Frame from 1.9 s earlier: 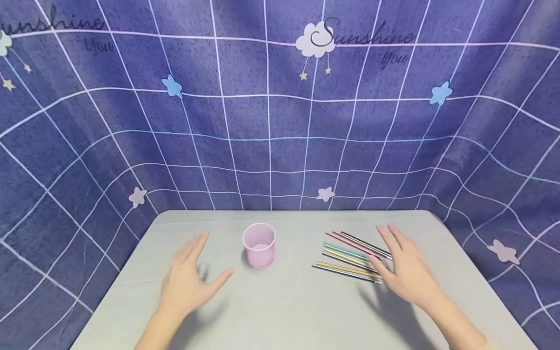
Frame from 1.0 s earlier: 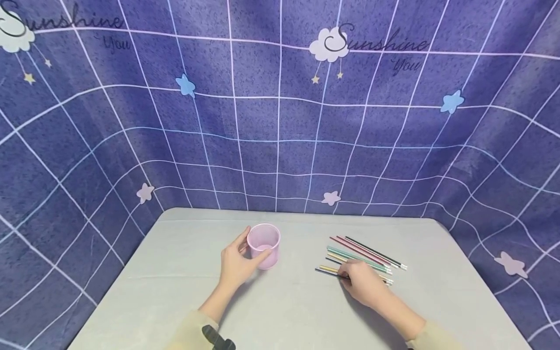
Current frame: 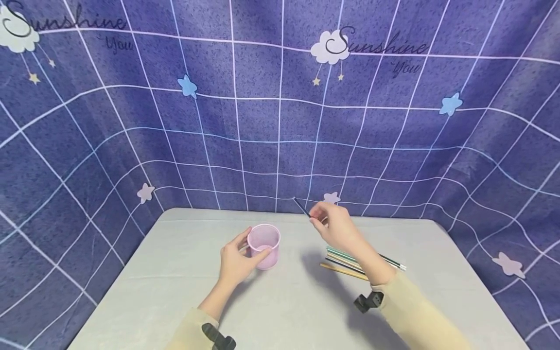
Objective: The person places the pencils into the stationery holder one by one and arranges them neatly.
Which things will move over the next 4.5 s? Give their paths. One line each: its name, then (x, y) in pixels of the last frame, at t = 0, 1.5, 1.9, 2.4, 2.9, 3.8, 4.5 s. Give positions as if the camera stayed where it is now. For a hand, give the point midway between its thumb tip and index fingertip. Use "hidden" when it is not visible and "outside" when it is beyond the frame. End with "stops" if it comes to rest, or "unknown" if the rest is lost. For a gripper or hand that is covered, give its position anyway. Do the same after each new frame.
dark blue pencil: (313, 219) (261, 221) (257, 225) stops
right hand: (304, 218) (255, 217) (252, 221) (249, 224) (255, 218) (324, 224) (344, 254)

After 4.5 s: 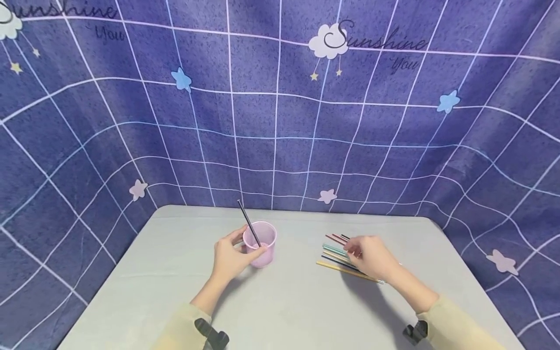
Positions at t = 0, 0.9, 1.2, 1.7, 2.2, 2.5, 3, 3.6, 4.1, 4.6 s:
yellow pencil: (349, 272) (351, 272) (346, 259) (326, 218) (301, 194) (284, 191) (264, 207) (258, 219) (255, 223) (253, 223)
right hand: (341, 252) (341, 272) (339, 260) (319, 219) (295, 196) (278, 194) (259, 208) (252, 218) (251, 223) (249, 224)

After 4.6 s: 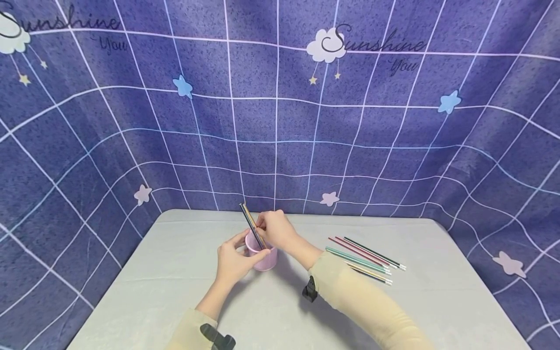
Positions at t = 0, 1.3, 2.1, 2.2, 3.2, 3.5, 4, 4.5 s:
navy-black pencil: (356, 269) (356, 269) (356, 269) (356, 269) (347, 250) (340, 233) (322, 215) (304, 206)
right hand: (251, 227) (314, 219) (346, 257) (346, 260) (339, 250) (332, 231) (317, 214) (300, 205)

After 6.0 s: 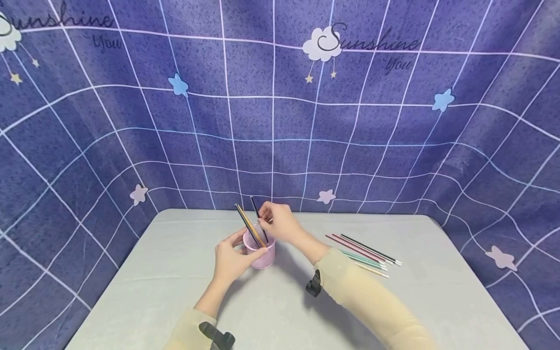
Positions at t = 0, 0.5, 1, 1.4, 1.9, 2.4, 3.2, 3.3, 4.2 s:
tan wooden pencil: (357, 264) (357, 264) (357, 264) (357, 264) (357, 264) (357, 264) (353, 263) (354, 263) (333, 229)
right hand: (254, 218) (252, 222) (256, 216) (289, 204) (322, 211) (336, 232) (344, 261) (344, 261) (324, 224)

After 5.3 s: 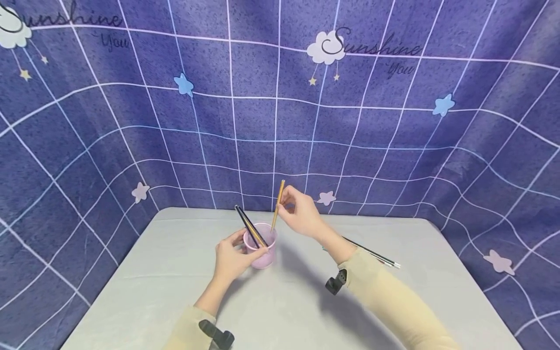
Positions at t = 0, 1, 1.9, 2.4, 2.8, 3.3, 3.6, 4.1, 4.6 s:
tan wooden pencil: (277, 206) (262, 220) (254, 225) stops
right hand: (273, 205) (257, 219) (257, 219) (289, 201) (319, 203) (338, 219) (341, 233) (340, 252) (343, 258)

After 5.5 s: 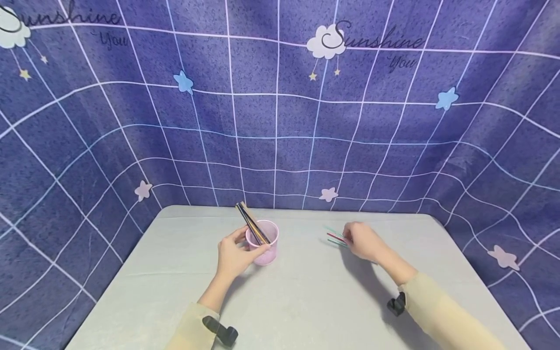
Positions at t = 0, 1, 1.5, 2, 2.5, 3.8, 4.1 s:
teal green pencil: (347, 240) (286, 194) (268, 206) (266, 213) (261, 217) (257, 222) (257, 222)
left hand: (254, 236) (255, 235) (254, 235) (254, 235) (254, 235) (255, 238) (245, 230)
right hand: (340, 239) (281, 194) (264, 204) (261, 211) (255, 214) (291, 207) (324, 209)

